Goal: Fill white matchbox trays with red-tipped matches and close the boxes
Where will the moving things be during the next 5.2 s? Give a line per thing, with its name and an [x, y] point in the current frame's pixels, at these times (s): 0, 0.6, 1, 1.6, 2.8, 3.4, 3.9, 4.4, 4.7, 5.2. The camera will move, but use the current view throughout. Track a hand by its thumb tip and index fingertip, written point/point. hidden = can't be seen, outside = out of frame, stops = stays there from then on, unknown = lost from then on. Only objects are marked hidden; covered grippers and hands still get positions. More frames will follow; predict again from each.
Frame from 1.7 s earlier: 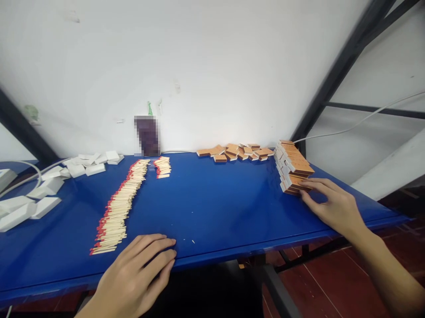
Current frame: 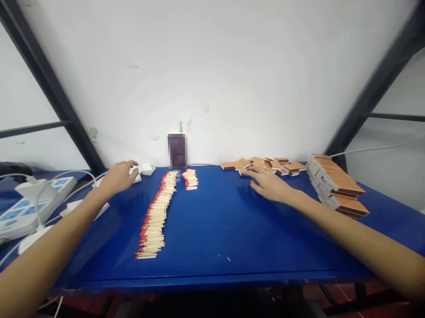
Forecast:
white matchbox tray: [135, 173] hidden hidden [209, 243] stops
small bunch of red-tipped matches: [191, 184] [191, 184] [191, 184] [192, 186] [191, 194] stops
left hand: [142, 169]/[139, 166] [143, 173]/[142, 175] [211, 226]/[207, 227] [210, 259]/[220, 246] [209, 262]/[216, 245] stops
right hand: [253, 181]/[242, 174] [227, 183]/[218, 180] [195, 183]/[190, 180] [194, 188]/[189, 185] [196, 196]/[189, 192] [199, 185]/[190, 186] [198, 187]/[190, 190] [194, 192]/[190, 192] [193, 189]/[189, 190] [192, 189]/[188, 191]

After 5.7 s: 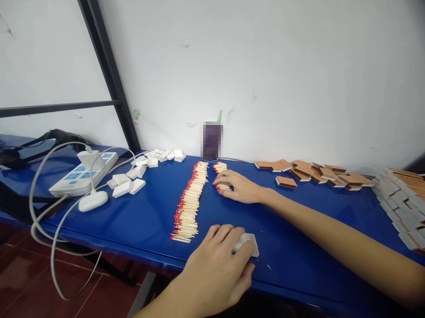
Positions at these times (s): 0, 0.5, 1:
right hand: [221, 192]/[213, 188] [223, 195]/[216, 191] [226, 199]/[216, 194]

